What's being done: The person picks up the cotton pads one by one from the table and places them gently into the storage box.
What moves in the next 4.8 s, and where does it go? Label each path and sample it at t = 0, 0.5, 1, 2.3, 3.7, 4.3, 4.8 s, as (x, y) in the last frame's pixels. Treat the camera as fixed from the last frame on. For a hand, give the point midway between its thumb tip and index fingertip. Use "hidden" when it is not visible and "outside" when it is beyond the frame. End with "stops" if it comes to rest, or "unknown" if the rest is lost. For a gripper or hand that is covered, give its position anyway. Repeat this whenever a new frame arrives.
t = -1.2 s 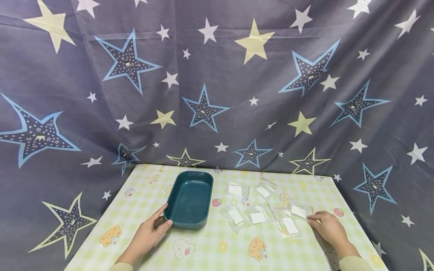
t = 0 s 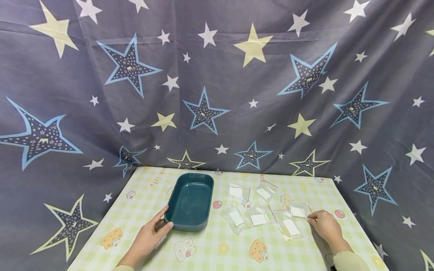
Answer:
cotton pad in clear zip bag: (298, 212) (298, 212) (298, 212) (288, 206) (252, 196) (232, 194) (207, 197)
right hand: (302, 219) (301, 217) (301, 216) (290, 200) (257, 193) (237, 189) (212, 190)

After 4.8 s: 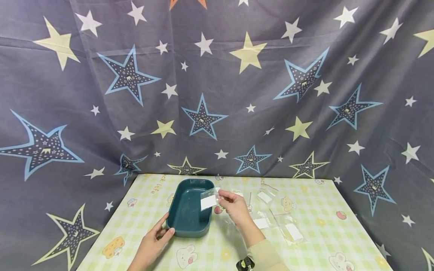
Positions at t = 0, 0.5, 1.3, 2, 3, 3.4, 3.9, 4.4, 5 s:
cotton pad in clear zip bag: (208, 202) (197, 211) (197, 212) stops
right hand: (213, 195) (197, 202) (194, 204) (193, 205) (264, 209) (292, 221) (287, 227) stops

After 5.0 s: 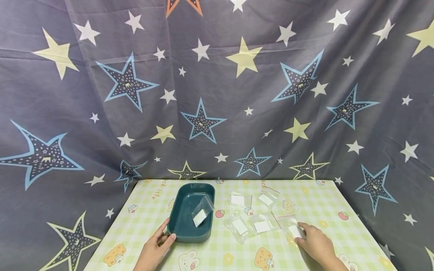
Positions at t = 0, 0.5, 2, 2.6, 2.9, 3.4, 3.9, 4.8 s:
cotton pad in clear zip bag: (294, 231) (296, 233) (269, 210) (231, 207) (218, 209) (201, 211) stops
right hand: (290, 231) (294, 228) (268, 210) (230, 208) (217, 210) (201, 209) (200, 210) (255, 208)

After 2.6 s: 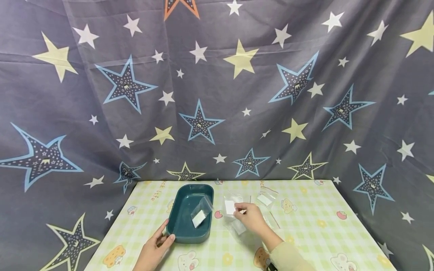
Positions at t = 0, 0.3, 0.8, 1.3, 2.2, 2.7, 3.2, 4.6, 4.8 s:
cotton pad in clear zip bag: (230, 207) (217, 209) (200, 211) stops
cotton pad in clear zip bag: (261, 226) (261, 226) (261, 226) (261, 226) (261, 226) (261, 226) (261, 226) (269, 225) (272, 225)
right hand: (229, 208) (216, 210) (199, 209) (199, 210) (254, 209) (261, 216) (260, 219) (268, 218) (269, 218)

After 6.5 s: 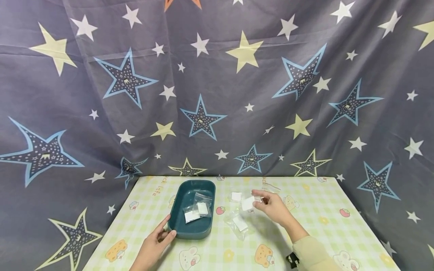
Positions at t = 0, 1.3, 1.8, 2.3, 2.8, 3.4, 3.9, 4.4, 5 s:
cotton pad in clear zip bag: (249, 203) (209, 204) (199, 208) (194, 211) (190, 214) (191, 226) stops
right hand: (246, 196) (209, 198) (197, 202) (192, 204) (186, 207) (187, 220) (187, 227) (194, 229) (219, 232)

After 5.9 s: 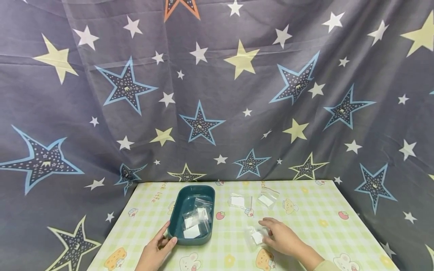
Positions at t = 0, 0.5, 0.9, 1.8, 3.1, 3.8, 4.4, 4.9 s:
cotton pad in clear zip bag: (258, 237) (261, 236) (264, 238) (260, 233) (256, 217) (254, 213) (252, 205) (248, 202)
right hand: (255, 230) (256, 234) (257, 236) (257, 229) (256, 217) (254, 213) (253, 209) (249, 205)

